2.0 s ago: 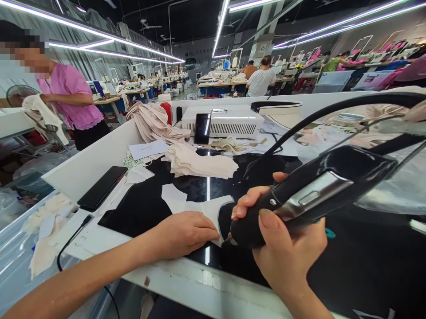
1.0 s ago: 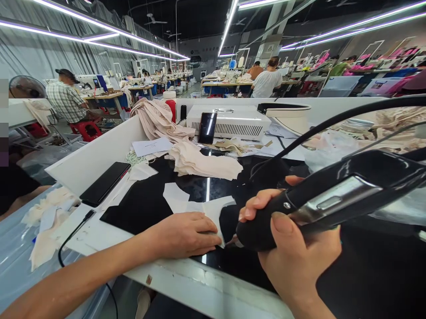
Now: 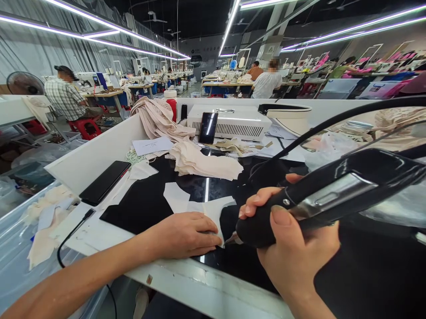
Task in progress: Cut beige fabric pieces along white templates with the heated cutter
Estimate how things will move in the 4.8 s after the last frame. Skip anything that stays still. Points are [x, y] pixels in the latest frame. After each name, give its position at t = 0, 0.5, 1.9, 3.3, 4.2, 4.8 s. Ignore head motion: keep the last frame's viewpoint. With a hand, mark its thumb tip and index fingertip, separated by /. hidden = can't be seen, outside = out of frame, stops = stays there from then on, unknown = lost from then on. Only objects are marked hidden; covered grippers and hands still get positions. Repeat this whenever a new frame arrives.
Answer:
black heated cutter: [326, 198] [319, 198] [324, 203] [327, 185] [341, 185] [342, 187]
beige fabric piece with white template: [200, 211] [201, 211] [201, 213] [193, 235] stops
left hand: [217, 246]/[219, 244] [217, 247]/[220, 243] [219, 253]/[221, 249] [234, 244]/[234, 238] [230, 242]/[231, 234] [229, 242]/[230, 234]
right hand: [267, 196]/[285, 179] [264, 197]/[281, 182] [267, 202]/[284, 185] [278, 182]/[293, 184] [292, 179]/[302, 181] [294, 183]/[302, 185]

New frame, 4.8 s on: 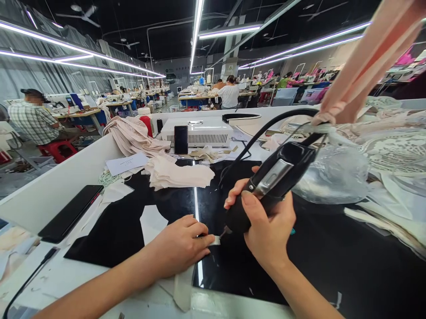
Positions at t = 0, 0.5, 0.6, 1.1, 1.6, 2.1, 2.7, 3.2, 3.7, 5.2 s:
black heated cutter: [270, 183] [267, 188] [270, 187] [280, 188] [272, 179] [258, 179] [274, 181] [270, 190] [280, 189] [288, 214]
left hand: [210, 250]/[211, 241] [207, 245]/[210, 240] [204, 242]/[210, 240] [196, 247]/[202, 246] [200, 247]/[203, 248] [198, 248]/[206, 249] [198, 247]/[206, 247] [198, 246]/[205, 247] [199, 247]/[204, 247] [220, 305]/[207, 256]
right hand: [236, 185]/[248, 184] [234, 189]/[246, 190] [234, 190]/[248, 191] [238, 192]/[252, 182] [233, 184]/[250, 171] [223, 183]/[238, 176] [235, 185]/[250, 176] [228, 195]/[245, 179] [236, 192]/[252, 179] [233, 212]/[260, 197]

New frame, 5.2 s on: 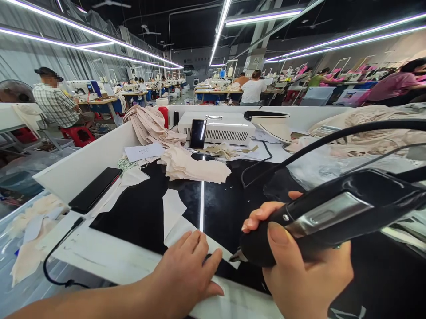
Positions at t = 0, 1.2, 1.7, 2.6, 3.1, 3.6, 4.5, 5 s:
black heated cutter: [328, 218] [285, 191] [283, 194] [263, 180] [282, 169] [340, 210] [308, 214] [315, 215]
left hand: [225, 295]/[216, 249] [223, 288]/[218, 250] [219, 292]/[211, 250] [222, 297]/[215, 252] [184, 234]/[193, 238] [193, 240]/[192, 238] [214, 258]/[214, 266] [214, 260]/[216, 255]
right hand: [263, 208]/[291, 198] [236, 189]/[259, 181] [235, 192]/[262, 182] [221, 180]/[244, 174] [232, 176]/[260, 174] [270, 205]/[290, 193] [246, 208]/[271, 202] [248, 208]/[272, 202]

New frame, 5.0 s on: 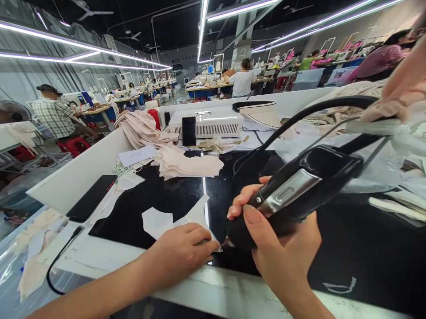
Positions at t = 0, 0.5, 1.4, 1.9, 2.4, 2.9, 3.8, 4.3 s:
black heated cutter: [293, 195] [298, 194] [279, 177] [277, 178] [288, 188] [287, 189] [265, 174] [264, 175]
beige fabric piece with white template: [183, 227] [185, 230] [189, 232] [190, 241] [192, 249] [194, 252] [196, 251] [194, 260]
left hand: [214, 253]/[216, 248] [213, 258]/[217, 248] [216, 259]/[220, 247] [230, 292]/[225, 254] [216, 264]/[210, 249] [211, 260]/[213, 249] [217, 268]/[217, 249] [197, 227]/[213, 228]
right hand: [234, 197]/[256, 189] [242, 197]/[263, 183] [231, 178]/[253, 171] [228, 182]/[249, 173] [233, 191]/[256, 180] [234, 189]/[258, 179] [219, 177]/[241, 170] [218, 180]/[243, 171]

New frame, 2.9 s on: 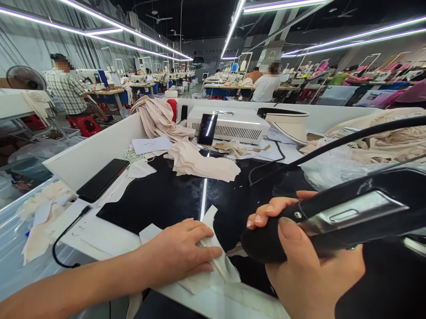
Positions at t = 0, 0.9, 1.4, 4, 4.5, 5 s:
black heated cutter: [343, 218] [311, 194] [312, 195] hidden [371, 168] [371, 168]
beige fabric piece with white template: [196, 252] [199, 251] [195, 260] hidden [201, 212] [208, 176]
left hand: [213, 264]/[216, 253] [219, 273]/[221, 254] [202, 228]/[218, 233] [241, 233]/[242, 241] [191, 192]/[194, 209] [204, 150]/[191, 162]
right hand: [272, 204]/[297, 196] [251, 186]/[274, 182] [252, 189]/[276, 184] [233, 205]/[248, 204] [198, 188]/[203, 205] [204, 174]/[201, 178]

